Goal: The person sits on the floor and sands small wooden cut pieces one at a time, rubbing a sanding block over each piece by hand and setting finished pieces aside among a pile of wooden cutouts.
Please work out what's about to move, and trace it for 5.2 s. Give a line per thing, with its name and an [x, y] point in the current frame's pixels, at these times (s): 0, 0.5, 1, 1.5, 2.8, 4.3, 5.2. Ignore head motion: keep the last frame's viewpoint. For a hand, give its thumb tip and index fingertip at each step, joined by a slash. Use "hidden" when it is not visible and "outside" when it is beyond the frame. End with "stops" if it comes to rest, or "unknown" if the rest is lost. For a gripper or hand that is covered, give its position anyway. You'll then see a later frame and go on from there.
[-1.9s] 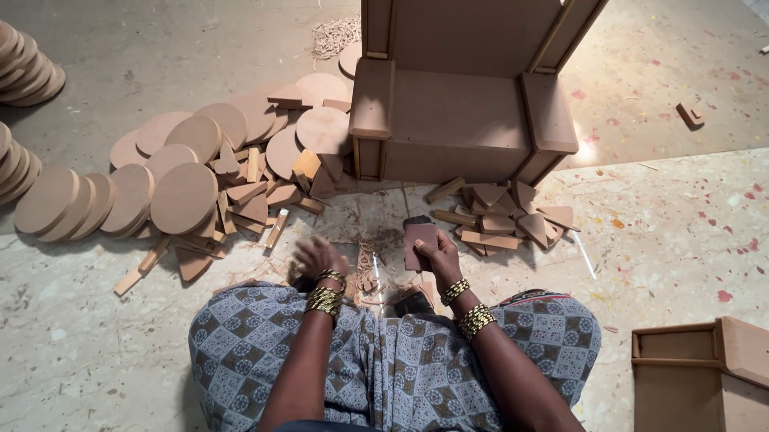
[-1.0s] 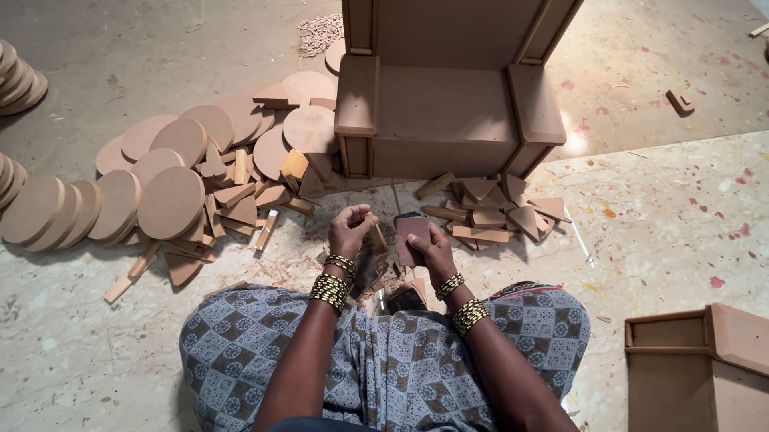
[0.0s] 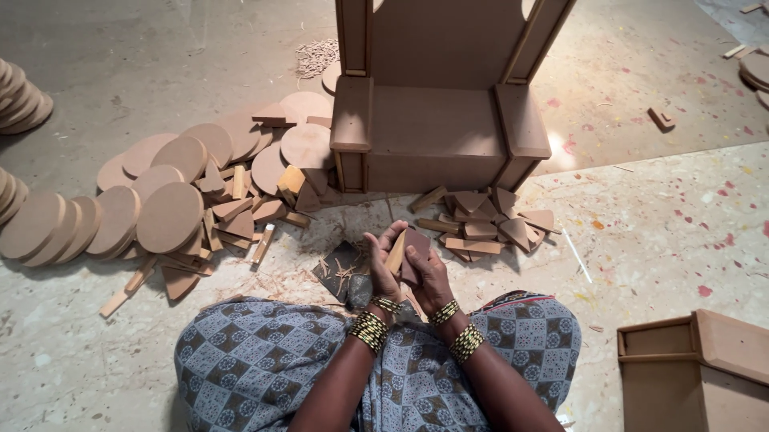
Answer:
maroon sandpaper pad: [415, 254] [399, 249] [421, 245] [425, 241] [403, 257] [419, 256] [405, 262]
small wooden wedge piece: [395, 253] [386, 263] [391, 255] [392, 254] hidden [395, 259] [386, 267]
left hand: [365, 235]/[402, 222] [351, 228]/[394, 219] [350, 228]/[392, 219] [350, 226]/[389, 217] [357, 224]/[409, 231] stops
right hand: [413, 249]/[409, 239] [404, 250]/[416, 220] [415, 239]/[433, 211] [418, 236]/[435, 209] [405, 250]/[418, 219] [421, 245]/[428, 222] [406, 253]/[419, 225]

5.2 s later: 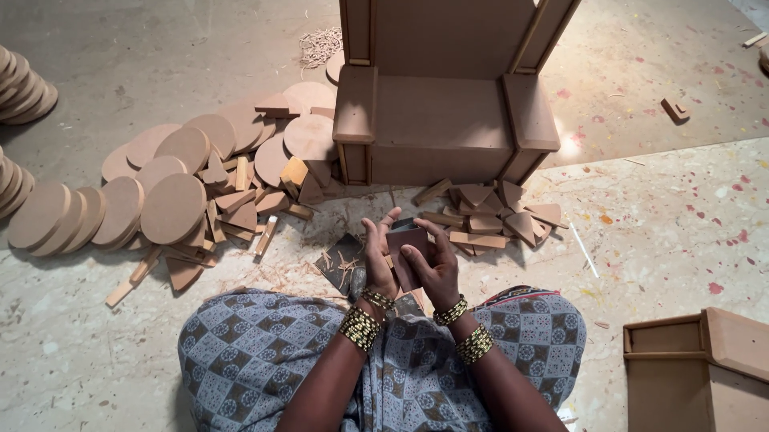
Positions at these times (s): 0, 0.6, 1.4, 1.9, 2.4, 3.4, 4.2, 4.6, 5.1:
maroon sandpaper pad: [408, 256] [427, 245] [413, 253] [413, 253] [419, 245] [406, 273] [421, 255] [433, 244] [426, 231]
small wooden wedge piece: [389, 260] [407, 250] [392, 254] [390, 245] [397, 251] hidden hidden [391, 247] [404, 243]
left hand: [360, 219]/[399, 207] [390, 236]/[390, 192] [365, 221]/[392, 204] [365, 219]/[391, 203] [366, 220]/[394, 205] [372, 222]/[380, 193] [412, 248]/[406, 227] [402, 259]/[395, 233] [406, 256]/[403, 230]
right hand: [409, 246]/[423, 218] [426, 235]/[430, 216] [415, 245]/[426, 218] [414, 243]/[423, 218] [419, 239]/[428, 213] [403, 260]/[402, 233] [424, 244]/[432, 223] [439, 235]/[431, 227] [424, 224]/[436, 205]

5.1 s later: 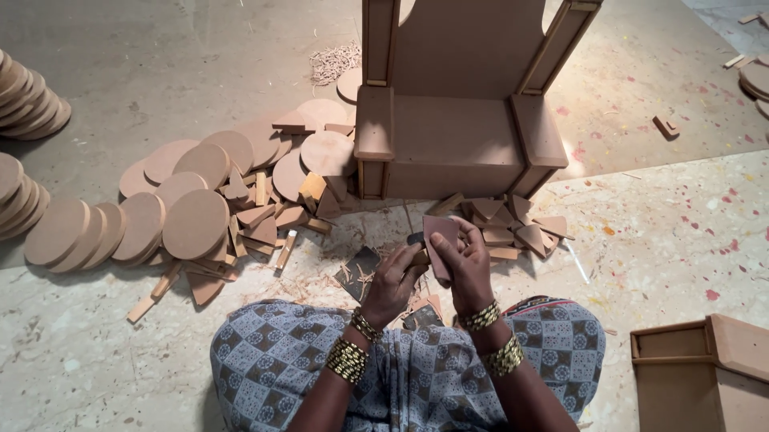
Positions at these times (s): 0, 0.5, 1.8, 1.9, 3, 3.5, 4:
maroon sandpaper pad: [441, 245] [436, 243] [397, 274] [397, 277] [425, 264] [377, 242] [340, 205]
small wooden wedge piece: [419, 257] [416, 255] [382, 243] [384, 245] hidden hidden hidden
left hand: [422, 269]/[418, 244] [416, 264]/[414, 244] [366, 240]/[384, 229] [367, 243]/[386, 232] [395, 251]/[411, 249] [351, 228]/[356, 225] [332, 209]/[302, 194]
right hand: [440, 238]/[450, 219] [429, 241]/[443, 219] [392, 270]/[401, 249] [392, 273]/[401, 256] [425, 253]/[425, 252] [374, 235]/[376, 227] [337, 198]/[339, 189]

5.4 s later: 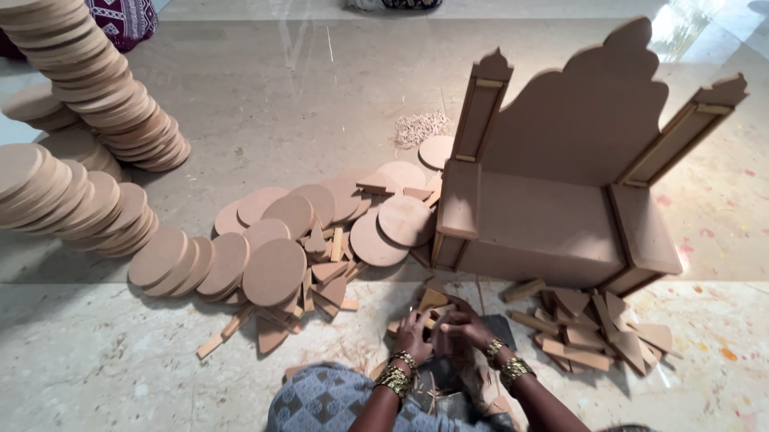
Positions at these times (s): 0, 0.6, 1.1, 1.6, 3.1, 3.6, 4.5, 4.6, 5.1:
maroon sandpaper pad: [445, 336] [499, 346] [484, 344] [452, 333] [467, 347] [473, 338] [461, 346] [485, 311] [485, 310]
pale-edged narrow wooden piece: hidden [419, 329] [416, 334] [433, 342] [457, 302] [465, 301] [453, 298] [453, 307] [457, 359]
handful of wooden cutouts with an orange piece: [433, 305] [450, 319] stops
left hand: [436, 337]/[433, 300] [435, 333]/[432, 323] [413, 312]/[433, 311] [414, 302]/[451, 305] [442, 297]/[463, 293] [443, 304]/[467, 303] [436, 297]/[458, 305] [449, 307]/[467, 306] [448, 314]/[469, 308]
right hand: [432, 323]/[440, 286] [509, 330]/[501, 335] [490, 333]/[482, 329] [457, 326]/[467, 315] [465, 340]/[469, 328] [471, 332]/[481, 320] [464, 334]/[473, 316] [481, 306]/[490, 296] [482, 302]/[494, 299]

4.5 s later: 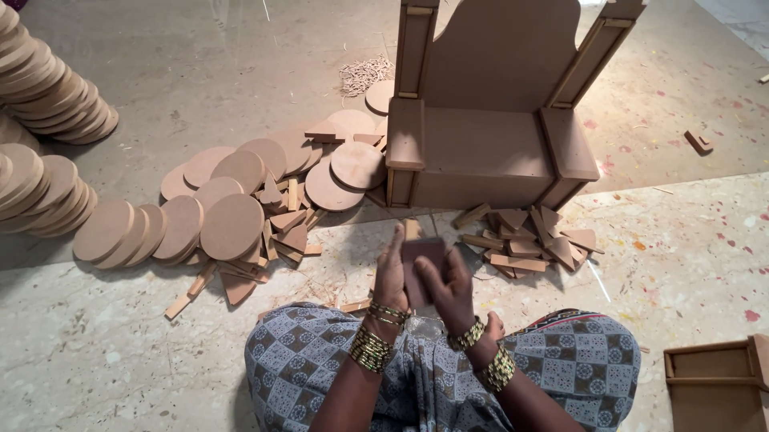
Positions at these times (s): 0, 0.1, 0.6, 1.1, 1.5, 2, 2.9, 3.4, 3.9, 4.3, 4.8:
maroon sandpaper pad: [423, 269] [441, 236] [441, 234] [451, 218] [438, 257] [432, 272] [461, 215] [457, 251] [409, 218] [420, 209] [457, 235]
pale-edged narrow wooden piece: [412, 230] [413, 238] [421, 281] [437, 260] [414, 246] [417, 233] [427, 269] [427, 255] [420, 235] [464, 216] [456, 215]
left hand: [397, 230]/[418, 237] [409, 236]/[426, 236] [408, 241]/[428, 236] [434, 248]/[439, 240] [401, 231]/[412, 213] [404, 232]/[421, 218] [426, 237]/[441, 232] [415, 237]/[424, 230] [415, 230]/[422, 221] [414, 216]/[398, 188] [444, 261]/[456, 230]
right hand: [424, 257]/[431, 241] [438, 231]/[445, 222] [437, 227]/[448, 223] [453, 213]/[452, 210] [436, 258]/[438, 244] [431, 267]/[437, 244] [463, 208]/[460, 206] [459, 238]/[459, 228] [426, 252]/[436, 221] [473, 217]/[458, 202] [463, 234]/[450, 223]

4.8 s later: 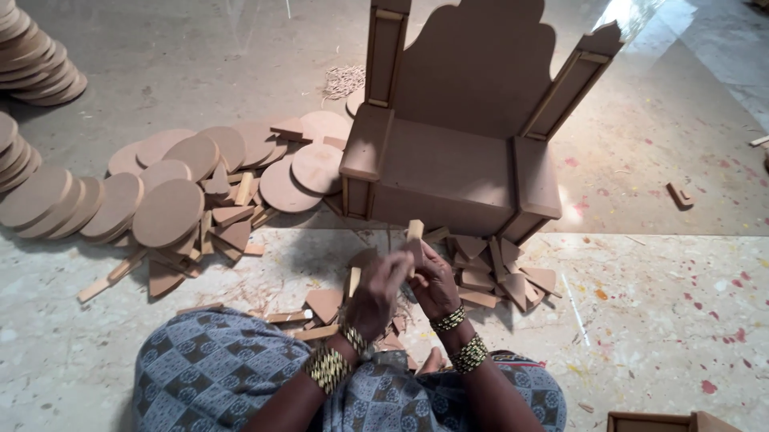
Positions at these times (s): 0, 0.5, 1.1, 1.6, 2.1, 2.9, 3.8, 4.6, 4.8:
maroon sandpaper pad: [406, 256] [397, 231] [409, 249] [418, 267] [400, 227] [421, 269] [409, 260] [388, 256] [410, 278]
pale-edged narrow wooden piece: [415, 234] [400, 266] [413, 230] [419, 236] [414, 250] [428, 241] [423, 255] [412, 257] [422, 246]
left hand: [390, 280]/[406, 250] [384, 260]/[395, 233] [394, 270]/[407, 248] [402, 285]/[418, 266] [378, 250]/[390, 222] [402, 285]/[420, 267] [400, 287]/[414, 260] [388, 270]/[403, 247] [404, 296]/[418, 277]
right hand: [418, 255]/[408, 241] [409, 259]/[399, 244] [422, 248]/[414, 230] [429, 245]/[417, 231] [429, 251]/[417, 236] [433, 249]/[426, 239] [431, 253]/[420, 239] [422, 252]/[410, 248] [433, 247]/[422, 244]

